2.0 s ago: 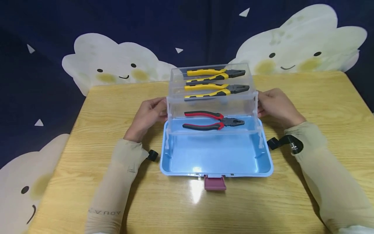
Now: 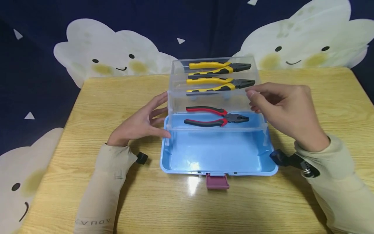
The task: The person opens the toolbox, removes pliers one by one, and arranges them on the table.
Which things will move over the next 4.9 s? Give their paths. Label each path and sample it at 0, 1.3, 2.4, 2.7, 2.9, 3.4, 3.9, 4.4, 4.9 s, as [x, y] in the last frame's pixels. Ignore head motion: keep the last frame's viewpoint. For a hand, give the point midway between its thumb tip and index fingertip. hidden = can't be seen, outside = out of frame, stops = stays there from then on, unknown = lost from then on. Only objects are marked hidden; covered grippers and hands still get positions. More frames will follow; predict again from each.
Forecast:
red and black pliers: [219, 117] [218, 117] [223, 114] [224, 113] [224, 113] [228, 113] stops
right hand: [250, 95] [219, 115] [223, 115] [224, 115] [223, 115] [225, 115] stops

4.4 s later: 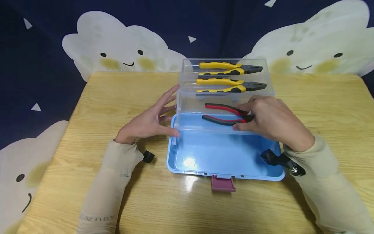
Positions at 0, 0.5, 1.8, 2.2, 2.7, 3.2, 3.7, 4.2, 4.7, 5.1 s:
red and black pliers: [237, 116] [237, 117] [234, 111] [235, 110] [249, 111] [268, 110] [281, 104] [291, 95] [302, 86] [307, 85]
right hand: [236, 119] [236, 120] [236, 116] [238, 114] [252, 115] [272, 115] [286, 110] [294, 102] [304, 93] [309, 91]

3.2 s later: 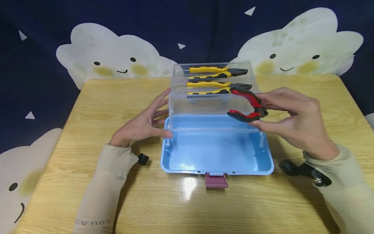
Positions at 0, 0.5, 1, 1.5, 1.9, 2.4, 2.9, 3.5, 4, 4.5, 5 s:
red and black pliers: [252, 108] [265, 102] [273, 94] [283, 86] [288, 84] [289, 89] [285, 96] [281, 102] [277, 106] stops
right hand: [257, 112] [269, 108] [276, 101] [285, 92] [290, 90] [290, 92] [286, 99] [281, 105] [278, 110] [278, 112] [278, 113]

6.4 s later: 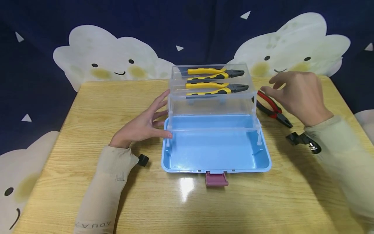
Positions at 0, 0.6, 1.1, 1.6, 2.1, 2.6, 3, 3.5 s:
right hand: [269, 87] [248, 83] [231, 87] [226, 88] [223, 89] [223, 89] [226, 88] unknown

